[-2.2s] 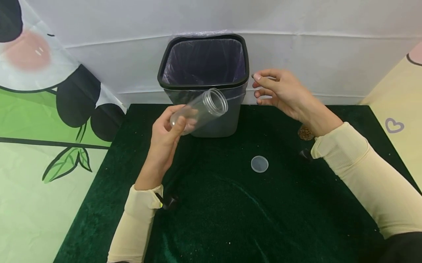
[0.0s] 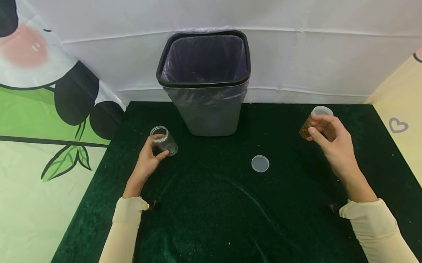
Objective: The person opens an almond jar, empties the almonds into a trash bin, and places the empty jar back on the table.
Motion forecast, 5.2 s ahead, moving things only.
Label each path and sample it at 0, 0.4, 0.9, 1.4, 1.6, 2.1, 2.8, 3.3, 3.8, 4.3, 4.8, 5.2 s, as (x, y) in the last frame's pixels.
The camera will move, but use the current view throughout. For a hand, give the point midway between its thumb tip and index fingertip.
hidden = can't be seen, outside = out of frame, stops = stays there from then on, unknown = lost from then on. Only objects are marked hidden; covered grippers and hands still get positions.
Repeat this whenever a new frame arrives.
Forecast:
lidded clear jar of almonds: (315, 123) (315, 123) (315, 123) (315, 123) (315, 123) (316, 123) (302, 127) (273, 144) (258, 157) (247, 168) (238, 178) (233, 185)
left hand: (160, 142) (160, 143) (160, 146) (150, 135) (151, 132) (176, 131) (203, 138) (213, 147) (226, 152) (232, 162) (226, 172) (219, 177)
right hand: (305, 124) (320, 118) (324, 116) (315, 120) (312, 122) (307, 124) (293, 131) (266, 147) (251, 160) (240, 168) (232, 177) (225, 183)

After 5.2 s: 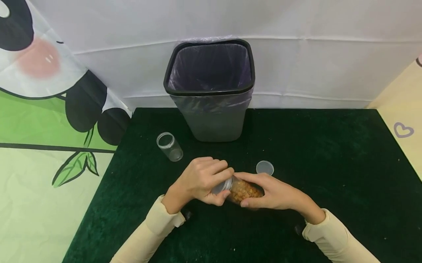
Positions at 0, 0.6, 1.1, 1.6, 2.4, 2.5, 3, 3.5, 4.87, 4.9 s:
lidded clear jar of almonds: (239, 190) (235, 189) (236, 182) (240, 175) (244, 170) stops
left hand: (225, 181) (216, 179) (216, 169) (231, 160) (226, 158) (227, 158) (229, 159) (229, 163) stops
right hand: (230, 187) (225, 187) (224, 181) (231, 174) (238, 168) (238, 168) (236, 171) (236, 172) (239, 170) (239, 170)

